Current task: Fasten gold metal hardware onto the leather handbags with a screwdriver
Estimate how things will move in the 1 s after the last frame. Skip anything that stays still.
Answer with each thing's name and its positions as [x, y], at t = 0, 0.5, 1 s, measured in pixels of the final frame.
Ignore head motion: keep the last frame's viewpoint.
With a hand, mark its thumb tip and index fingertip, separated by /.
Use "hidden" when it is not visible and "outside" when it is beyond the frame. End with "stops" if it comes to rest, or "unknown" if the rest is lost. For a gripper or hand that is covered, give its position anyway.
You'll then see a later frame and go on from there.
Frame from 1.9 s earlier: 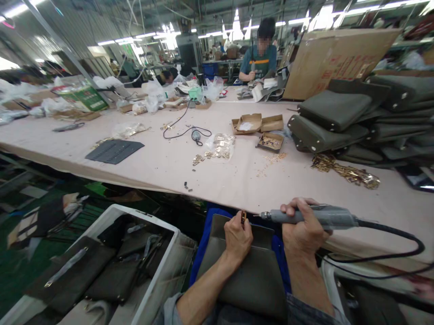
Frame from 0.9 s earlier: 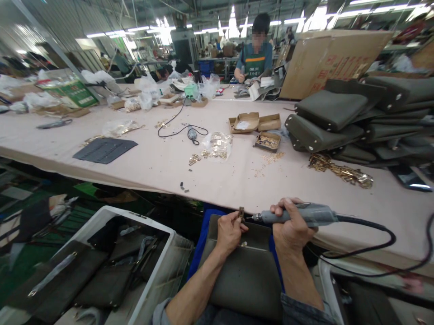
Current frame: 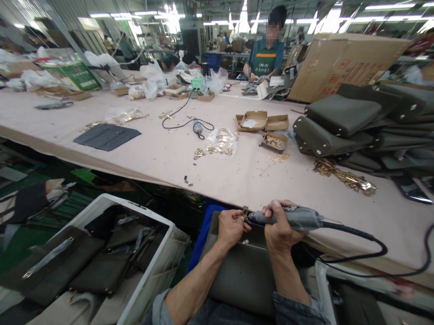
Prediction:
grey electric screwdriver: [288, 218] [269, 229] [267, 223]
left hand: [244, 217]/[249, 214] [246, 217]/[251, 215] [245, 221]/[250, 224]
right hand: [275, 201]/[278, 207] [246, 217]/[250, 215] [241, 218]/[245, 218]

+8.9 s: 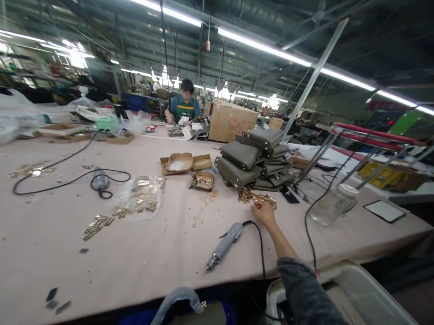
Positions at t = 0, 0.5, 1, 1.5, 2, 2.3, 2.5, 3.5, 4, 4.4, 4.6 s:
gold metal clasp plate: hidden [244, 201] [231, 253] outside outside outside outside outside outside outside outside
right hand: [253, 206]/[253, 204] [244, 201]/[244, 203] [232, 256]/[233, 253] outside outside outside outside outside outside outside outside

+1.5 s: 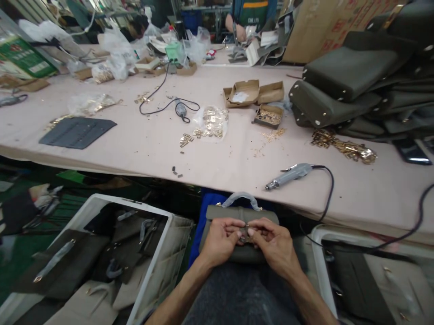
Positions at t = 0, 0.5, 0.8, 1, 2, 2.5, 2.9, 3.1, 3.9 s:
gold metal clasp plate: [245, 232] [240, 233] [238, 233] [239, 230] [243, 225] [244, 220] [245, 223] [241, 224] [245, 214]
left hand: [245, 234]/[245, 227] [243, 234]/[246, 227] [241, 234]/[244, 228] [242, 235]/[241, 225] [247, 234]/[245, 225] [245, 221]/[246, 233] [244, 220]/[244, 233] [244, 218]/[243, 233] [248, 219]/[247, 212]
right hand: [247, 231]/[246, 227] [242, 229]/[240, 227] [239, 230]/[239, 230] [238, 229]/[241, 229] [249, 226]/[244, 231] [250, 224]/[243, 224] [249, 222]/[246, 226] [246, 218]/[248, 226] [251, 208]/[250, 218]

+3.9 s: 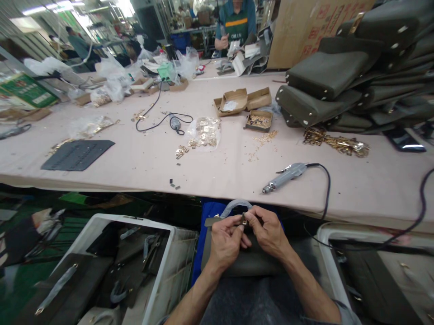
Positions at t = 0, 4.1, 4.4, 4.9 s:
olive leather handbag: [244, 248] hidden [217, 235] [231, 247]
gold metal clasp plate: [243, 220] hidden hidden [234, 213]
gold slotted backing plate: hidden hidden [203, 171] [225, 182]
right hand: [248, 214]/[249, 224] [202, 177]/[194, 173] [207, 174]/[205, 172] [228, 181]/[227, 181]

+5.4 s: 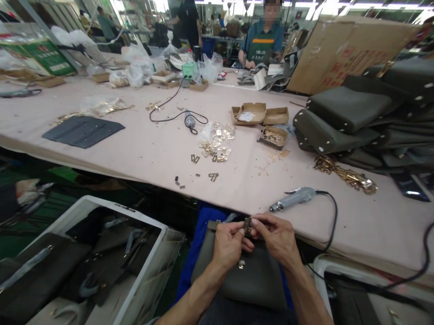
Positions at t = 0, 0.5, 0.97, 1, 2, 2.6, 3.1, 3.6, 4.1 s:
olive leather handbag: [240, 266] [240, 264] [239, 264] [240, 265] [240, 267] [241, 265] [239, 265] [239, 264] [243, 253]
left hand: [249, 228]/[254, 225] [249, 227]/[255, 227] [249, 228]/[255, 228] [249, 228]/[255, 229] [251, 236]/[249, 225] [246, 234]/[246, 222] [246, 233]/[247, 223] [247, 233]/[248, 223] [246, 227]/[246, 228]
right hand: [253, 221]/[251, 219] [250, 220]/[248, 219] [247, 220]/[246, 219] [247, 220]/[246, 219] [250, 230]/[246, 227] [249, 227]/[241, 219] [249, 227]/[241, 221] [245, 224]/[241, 224] [253, 214]/[251, 213]

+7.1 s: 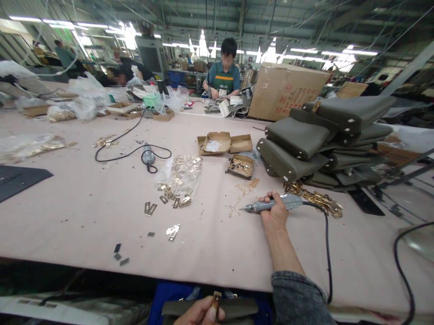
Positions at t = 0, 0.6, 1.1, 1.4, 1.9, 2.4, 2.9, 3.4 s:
grey electric screwdriver: [273, 204] [275, 205] [275, 205] [276, 205] [286, 275] outside outside outside
right hand: [272, 190]/[277, 194] [274, 190]/[277, 195] [275, 190]/[278, 195] [274, 191]/[278, 195] [280, 237]/[286, 239] [248, 293]/[252, 295] [217, 324]/[224, 311] [212, 323]/[214, 316]

